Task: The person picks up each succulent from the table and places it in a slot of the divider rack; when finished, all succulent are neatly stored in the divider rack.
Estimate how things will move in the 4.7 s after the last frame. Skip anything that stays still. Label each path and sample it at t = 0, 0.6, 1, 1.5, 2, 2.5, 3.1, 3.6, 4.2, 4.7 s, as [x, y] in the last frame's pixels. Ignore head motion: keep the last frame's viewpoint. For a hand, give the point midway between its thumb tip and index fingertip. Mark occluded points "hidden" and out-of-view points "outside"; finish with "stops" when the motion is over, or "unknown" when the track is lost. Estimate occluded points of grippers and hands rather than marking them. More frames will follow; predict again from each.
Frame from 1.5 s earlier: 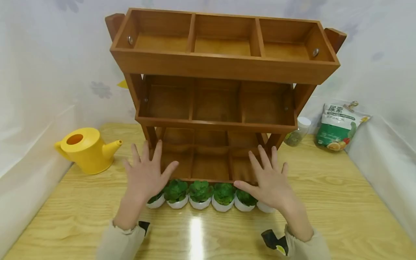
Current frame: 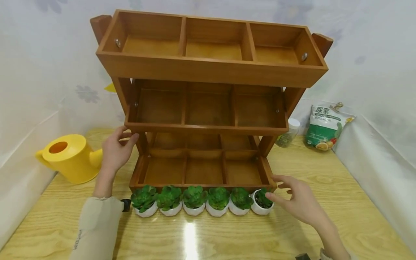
small dark green succulent in white pot: [263, 201] [262, 201] [262, 201] [264, 201] [265, 189] [256, 166] [241, 164] [238, 166] [241, 170] [242, 170]
right hand: [270, 185] [264, 200] [262, 201] [266, 203] [268, 189] [259, 164] [245, 161] [242, 163] [244, 169] [243, 168]

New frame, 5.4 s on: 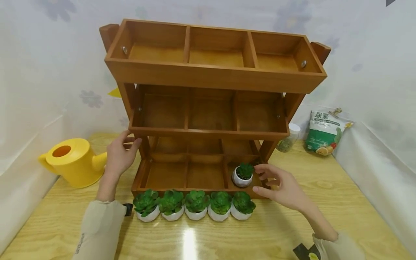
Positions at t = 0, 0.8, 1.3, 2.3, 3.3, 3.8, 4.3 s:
green succulent in white pot: [242, 206] [242, 206] [242, 208] [244, 209] [248, 191] [238, 177] [224, 175]
right hand: [255, 179] [251, 207] [249, 209] [245, 210] [249, 192] [240, 178] [224, 174]

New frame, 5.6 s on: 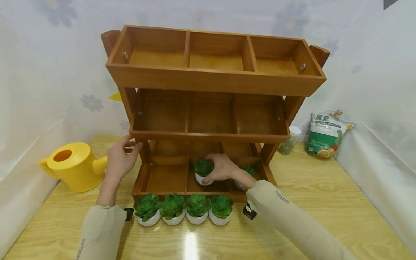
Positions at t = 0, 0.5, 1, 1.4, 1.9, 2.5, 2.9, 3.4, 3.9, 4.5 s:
right hand: [205, 172] [206, 175] [206, 175] [215, 168] [219, 167] [229, 193] [232, 207] [227, 213] [222, 211] [224, 215]

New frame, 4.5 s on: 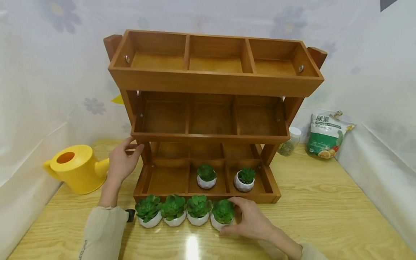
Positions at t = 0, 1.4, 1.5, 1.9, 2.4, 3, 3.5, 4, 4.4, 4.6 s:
green succulent in white pot: [222, 215] [225, 209] [224, 204] [212, 189] [195, 174] [182, 170] [170, 172] [164, 172] [167, 175] [166, 178]
right hand: [225, 216] [228, 209] [227, 205] [216, 190] [199, 173] [186, 168] [175, 170] [168, 174] [171, 172] [169, 176]

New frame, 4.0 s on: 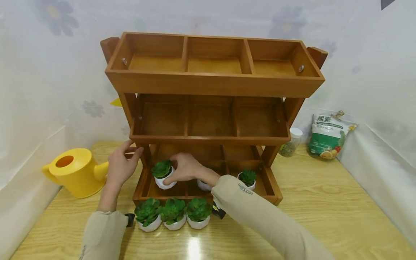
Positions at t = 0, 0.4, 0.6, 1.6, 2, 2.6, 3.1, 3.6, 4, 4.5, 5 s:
green succulent in white pot: [164, 175] [167, 178] [166, 181] [166, 184] stops
right hand: [168, 177] [170, 175] [169, 179] [170, 184] [175, 177] [194, 189] [204, 208] [212, 213] [206, 216] [203, 215] [200, 219]

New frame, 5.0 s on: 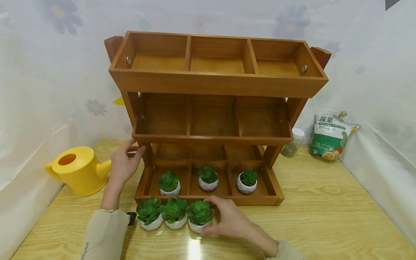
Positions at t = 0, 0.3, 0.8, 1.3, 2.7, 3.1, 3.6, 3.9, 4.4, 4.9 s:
green succulent in white pot: [200, 216] [201, 217] [201, 218] [200, 218] [205, 204] [217, 179] [230, 160] [242, 142] [258, 123] [260, 120]
right hand: [202, 218] [202, 220] [201, 220] [201, 220] [207, 204] [219, 179] [233, 161] [245, 144] [260, 125] [264, 121]

